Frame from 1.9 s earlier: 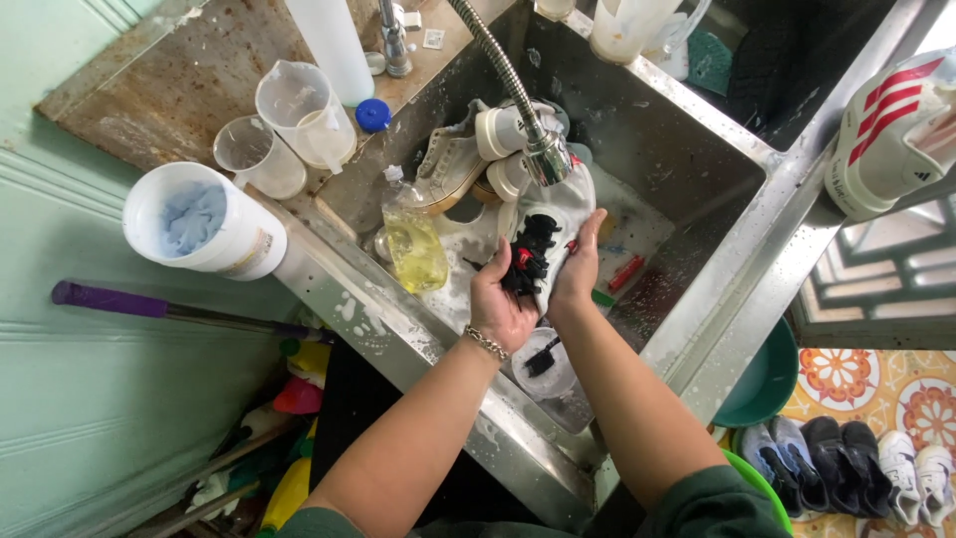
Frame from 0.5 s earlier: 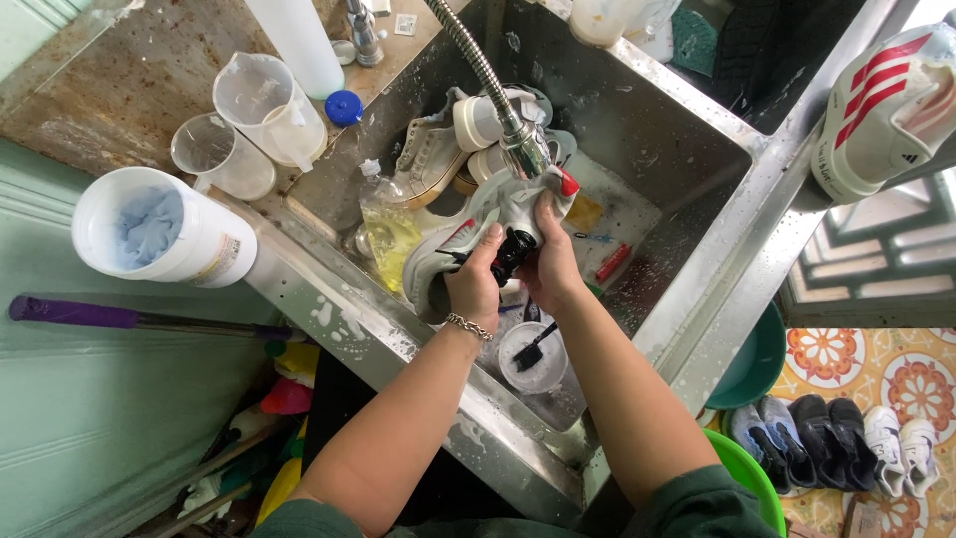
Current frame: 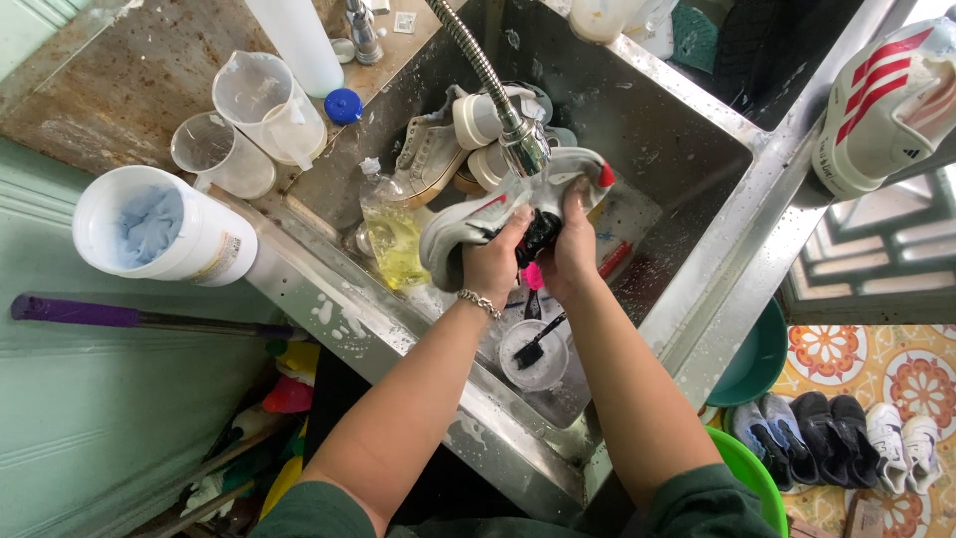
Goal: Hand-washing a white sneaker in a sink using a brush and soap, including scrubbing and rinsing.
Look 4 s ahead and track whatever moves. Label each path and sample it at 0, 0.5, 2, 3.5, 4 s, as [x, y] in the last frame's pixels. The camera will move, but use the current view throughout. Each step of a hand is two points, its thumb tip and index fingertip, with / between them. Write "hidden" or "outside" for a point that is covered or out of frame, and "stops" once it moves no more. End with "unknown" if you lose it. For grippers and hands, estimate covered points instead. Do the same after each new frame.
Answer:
white sneaker with red swoosh and black laces: [511, 215] [543, 199] [609, 217] [567, 204] [605, 189]
left hand: [538, 209]/[516, 204] [568, 205]/[549, 190] [553, 228]/[504, 190] [511, 204]/[502, 193] [520, 212]/[521, 189]
right hand: [574, 173]/[542, 193] [611, 169]/[562, 173] [668, 173]/[625, 184] [594, 166]/[555, 199] [661, 173]/[656, 199]

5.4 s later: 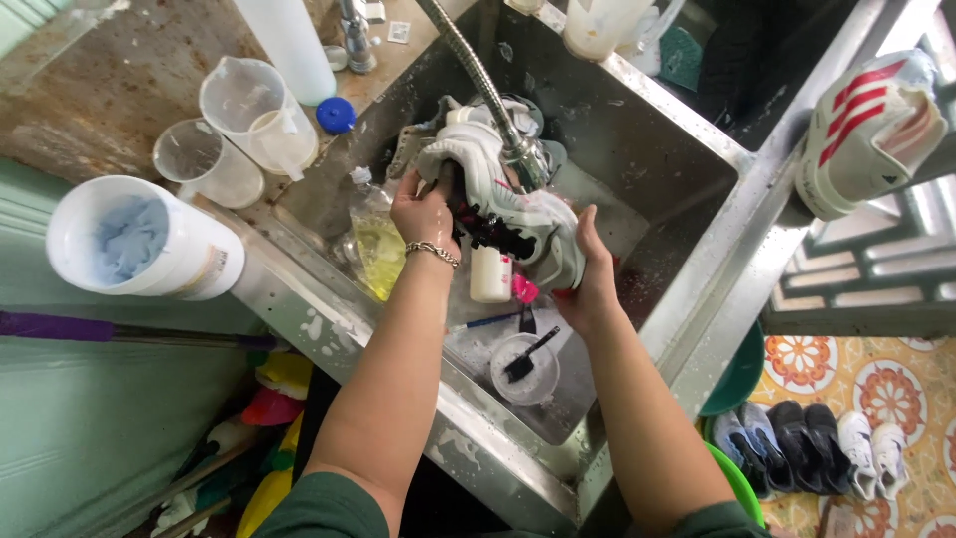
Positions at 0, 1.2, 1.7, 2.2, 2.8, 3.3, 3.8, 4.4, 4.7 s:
white sneaker with red swoosh and black laces: [500, 205] [537, 243] [514, 220] [518, 205] [510, 221] [576, 217] [584, 219] [591, 222] [589, 226]
left hand: [452, 164]/[434, 165] [510, 190]/[506, 198] [485, 162]/[449, 163] [517, 186]/[481, 184] [475, 172]/[468, 215] [554, 250]/[518, 245] [563, 208]/[531, 250] [525, 279]/[575, 230] [526, 267]/[572, 233]
right hand: [599, 216]/[546, 216] [545, 290]/[584, 234] [557, 255]/[550, 250] [592, 182]/[537, 224] [560, 184]/[547, 173] [638, 168]/[610, 185] [651, 170]/[613, 192] [660, 152]/[625, 169] [657, 153]/[619, 173]

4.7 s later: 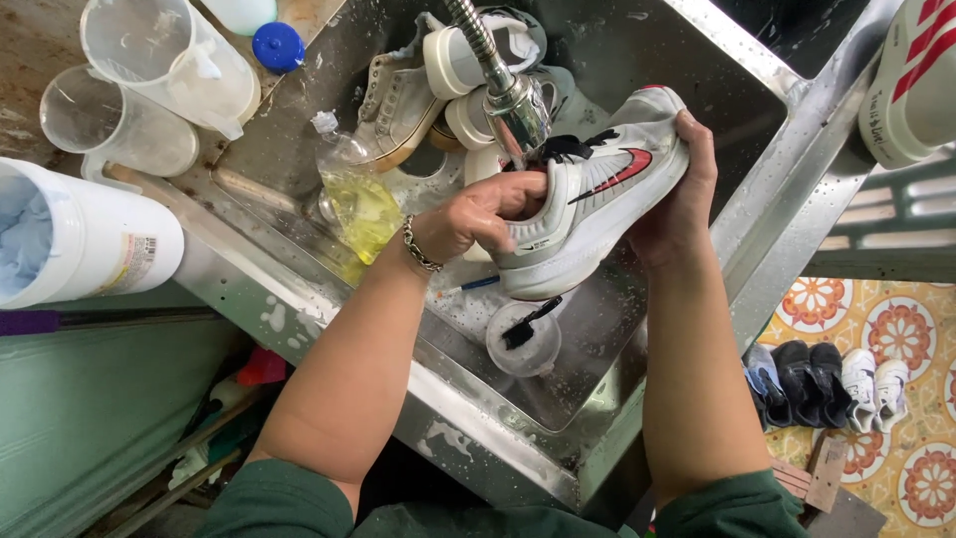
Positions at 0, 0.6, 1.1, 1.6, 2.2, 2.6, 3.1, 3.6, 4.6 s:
white sneaker with red swoosh and black laces: [595, 191] [587, 171] [556, 194] [525, 216] [532, 227] [573, 188] [546, 174] [526, 172] [583, 172]
left hand: [514, 249]/[573, 204] [550, 246]/[535, 229] [519, 270]/[487, 268] [494, 300]/[493, 304] [500, 322]/[498, 332] [509, 236]/[509, 246] [426, 167]/[439, 174] [405, 178]/[438, 175] [436, 147]/[463, 152]
right hand: [688, 90]/[635, 115] [695, 105]/[625, 115] [654, 103]/[578, 132] [598, 129]/[550, 134] [621, 122]/[553, 138] [667, 122]/[640, 154] [641, 117]/[615, 140] [617, 115]/[591, 138] [686, 156]/[655, 140]

